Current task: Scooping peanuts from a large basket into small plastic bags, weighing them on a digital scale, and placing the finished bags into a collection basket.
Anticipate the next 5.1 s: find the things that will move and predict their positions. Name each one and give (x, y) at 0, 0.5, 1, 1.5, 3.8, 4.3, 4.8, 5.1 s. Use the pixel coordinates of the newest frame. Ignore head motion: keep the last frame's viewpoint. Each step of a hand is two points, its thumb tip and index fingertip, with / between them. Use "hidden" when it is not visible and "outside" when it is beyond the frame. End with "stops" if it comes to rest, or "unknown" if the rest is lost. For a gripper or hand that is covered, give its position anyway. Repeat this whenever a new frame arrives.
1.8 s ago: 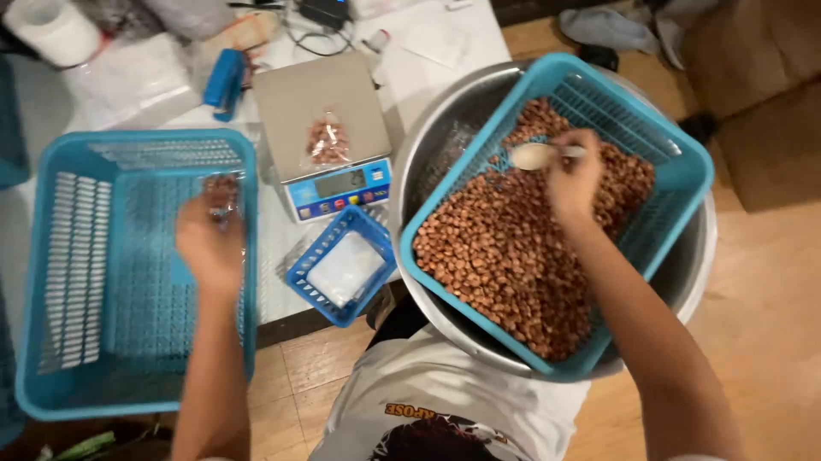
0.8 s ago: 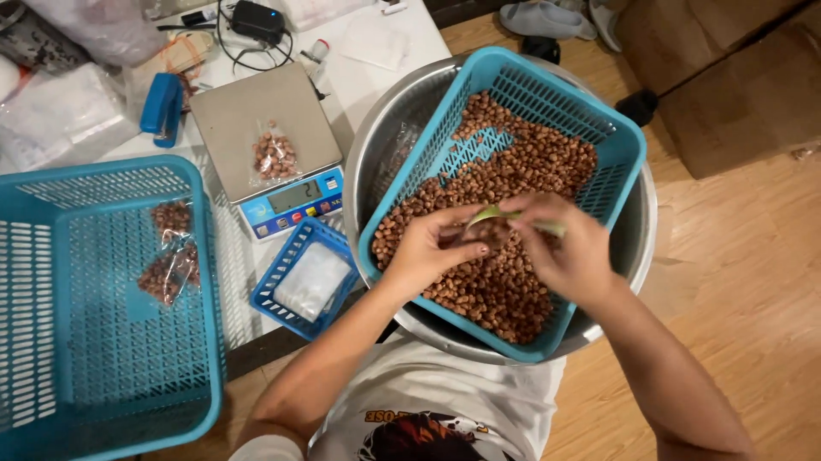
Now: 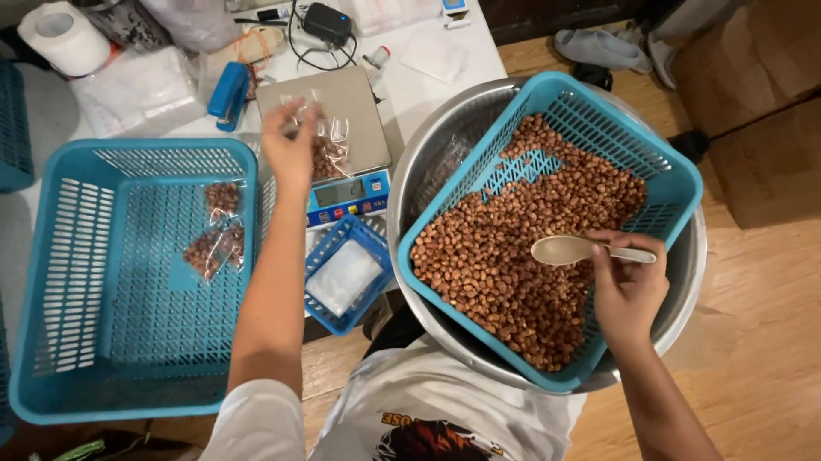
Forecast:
cream plastic spoon: (588, 250) (552, 239) (538, 268) (540, 269) (551, 218) (572, 253) (606, 242) (631, 230)
small clear peanut bag: (300, 122) (472, 273) (507, 335) (502, 344) hidden (173, 223) stops
left hand: (313, 109)/(303, 100) (459, 237)/(480, 232) (510, 293)/(523, 306) (523, 308)/(539, 322) unknown
right hand: (599, 245)/(621, 246) (561, 231)/(587, 230) (550, 259)/(569, 256) (553, 257)/(572, 254) (536, 221)/(539, 216) (578, 252)/(593, 245) (618, 238)/(637, 234) (646, 220)/(666, 218)

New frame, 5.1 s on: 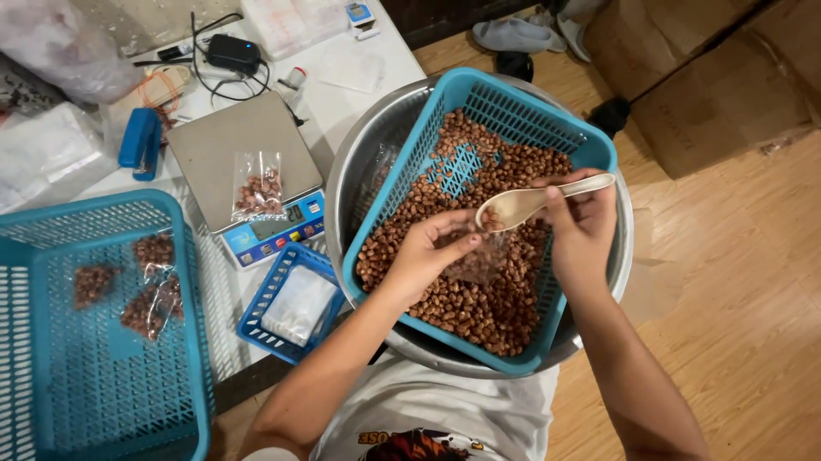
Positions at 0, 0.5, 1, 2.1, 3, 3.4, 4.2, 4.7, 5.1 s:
cream plastic spoon: (539, 199) (520, 216) (504, 227) (503, 244) (463, 256) (471, 264) (525, 265) (529, 271) (532, 270)
small clear peanut bag: (259, 190) (259, 190) (274, 171) (260, 181) (432, 328) (445, 344) (126, 186) (123, 259) (123, 259)
small clear peanut bag: (475, 256) (258, 178) hidden (252, 189) stops
left hand: (481, 238)/(478, 214) (241, 167)/(248, 170) (246, 154)/(246, 147) (255, 160)/(260, 161) (434, 295)/(447, 284) (441, 305)/(466, 298) (91, 186)/(70, 177) (165, 159)/(160, 149) (370, 150)/(365, 106)
right hand: (549, 187)/(566, 182) (535, 206)/(548, 200) (505, 218)/(523, 210) (514, 238)/(530, 236) (474, 245)/(490, 242) (483, 253)/(496, 248) (539, 258)/(556, 259) (539, 263)/(554, 263) (544, 266)/(561, 261)

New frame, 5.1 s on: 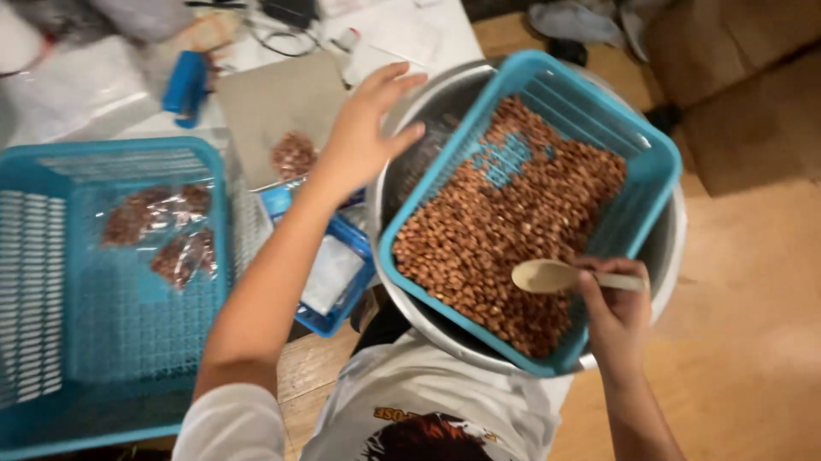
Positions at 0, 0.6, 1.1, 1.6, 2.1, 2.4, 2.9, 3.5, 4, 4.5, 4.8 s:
cream plastic spoon: (572, 277) (548, 243) (602, 215) (608, 217) (584, 251) (588, 256) (590, 268) (515, 234) (564, 225) (564, 224) (529, 241)
small clear peanut bag: (294, 155) (294, 155) (294, 155) (294, 155) (263, 146) (198, 111) (184, 210) (179, 237) stops
small clear peanut bag: hidden hidden (486, 243) (523, 256) (294, 145) stops
small clear peanut bag: hidden hidden hidden hidden hidden hidden hidden (337, 243) (486, 249) (440, 227) (316, 148)
left hand: (421, 128)/(424, 80) (349, 276)/(353, 268) (478, 249)/(476, 221) (535, 251)/(530, 213) (271, 134)/(277, 129) (185, 116)/(154, 99) (199, 212)/(200, 195) (334, 243)/(342, 244) (508, 259)/(509, 225) (445, 213)/(442, 210) (294, 119)/(298, 118)
right hand: (586, 274)/(605, 272) (539, 247)/(557, 233) (613, 205)/(640, 203) (632, 207)/(652, 207) (599, 243)/(621, 241) (599, 247)/(619, 248) (603, 259)/(604, 260) (519, 225)/(528, 218) (571, 220)/(593, 223) (571, 221)/(584, 215) (536, 230)/(547, 223)

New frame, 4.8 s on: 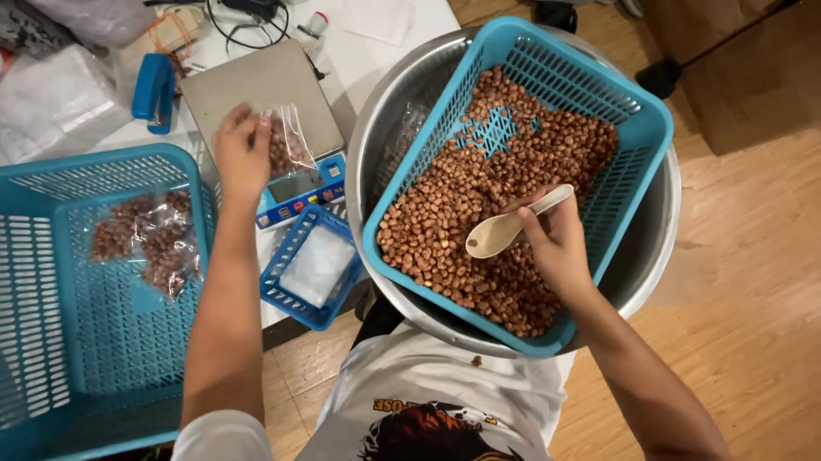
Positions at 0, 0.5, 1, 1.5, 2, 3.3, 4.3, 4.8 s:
cream plastic spoon: (516, 222) (514, 229) (524, 252) (520, 233) (530, 391) (529, 379) (577, 283) (532, 112)
small clear peanut bag: (267, 138) (207, 100) (468, 308) (289, 140) (284, 132) stops
small clear peanut bag: (291, 143) (270, 133) (270, 133) (270, 133) (121, 139) (114, 285) stops
left hand: (265, 116)/(271, 114) (175, 106)/(183, 101) (481, 278)/(478, 253) (270, 114)/(279, 116) (95, 137)/(76, 129) (342, 273)/(355, 267) (343, 262)/(348, 253) unknown
right hand: (521, 210)/(532, 201) (523, 217)/(531, 210) (527, 252)/(537, 258) (530, 223)/(543, 220) (532, 387)/(518, 379) (503, 387)/(504, 377) (546, 303)/(561, 291) (537, 102)/(538, 91)

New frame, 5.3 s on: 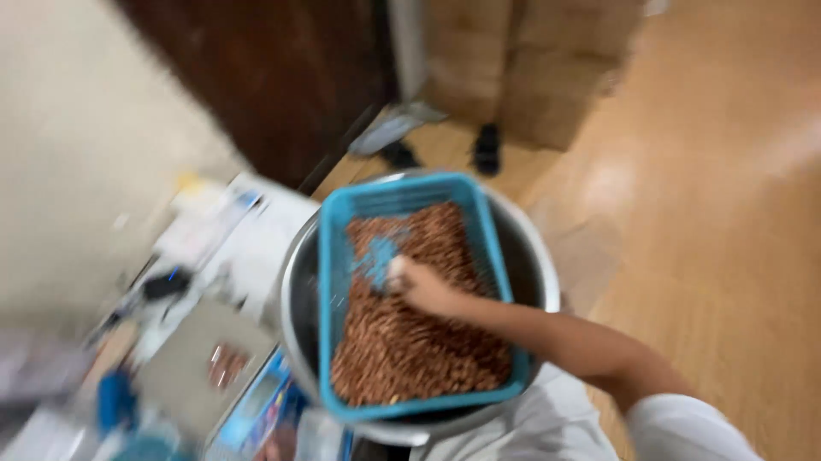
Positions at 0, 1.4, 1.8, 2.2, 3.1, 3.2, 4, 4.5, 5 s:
cream plastic spoon: (394, 273) (443, 293) (463, 293) (460, 289) (407, 285) (414, 267) (412, 266) (406, 279) (392, 300)
small clear peanut bag: (227, 365) (200, 376) (111, 450) outside outside stops
small clear peanut bag: hidden (225, 366) (215, 364) (215, 364) (215, 364) (215, 364) (215, 364) (159, 365) (371, 400)
small clear peanut bag: hidden hidden hidden hidden (346, 356) (381, 339) (269, 363) (219, 364) (219, 364)
left hand: (268, 429)/(263, 417) (190, 368)/(198, 357) (108, 456)/outside outside (337, 358)/(329, 353) (376, 346)/(363, 329) (263, 348)/(263, 350) (157, 360)/(128, 360) (347, 393)/(364, 361)
right hand: (389, 284)/(386, 276) (448, 281)/(449, 277) (469, 278)/(470, 273) (458, 280)/(462, 266) (406, 268)/(410, 258) (410, 254)/(417, 244) (417, 249)/(422, 242) (409, 261)/(415, 254) (397, 298)/(407, 296)

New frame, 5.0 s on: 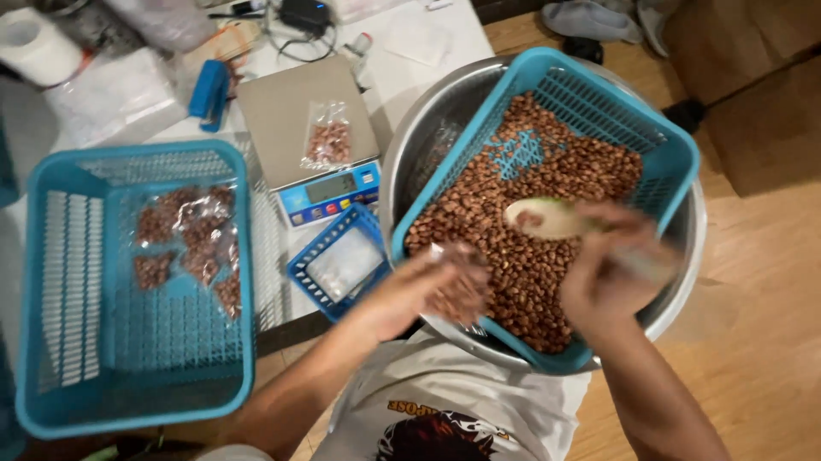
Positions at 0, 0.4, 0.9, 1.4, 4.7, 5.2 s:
cream plastic spoon: (575, 227) (549, 188) (503, 168) (515, 216) hidden hidden
small clear peanut bag: (457, 287) (219, 276) (195, 304) stops
small clear peanut bag: hidden hidden hidden (353, 238) (323, 167) (323, 167)
left hand: (450, 267)/(472, 249) (230, 264)/(239, 257) (309, 257)/(309, 253) (348, 231)/(353, 227) (380, 252)/(383, 251) unknown
right hand: (584, 230)/(594, 237) (560, 174)/(567, 172) (508, 160)/(512, 158) (511, 212)/(528, 202) unknown

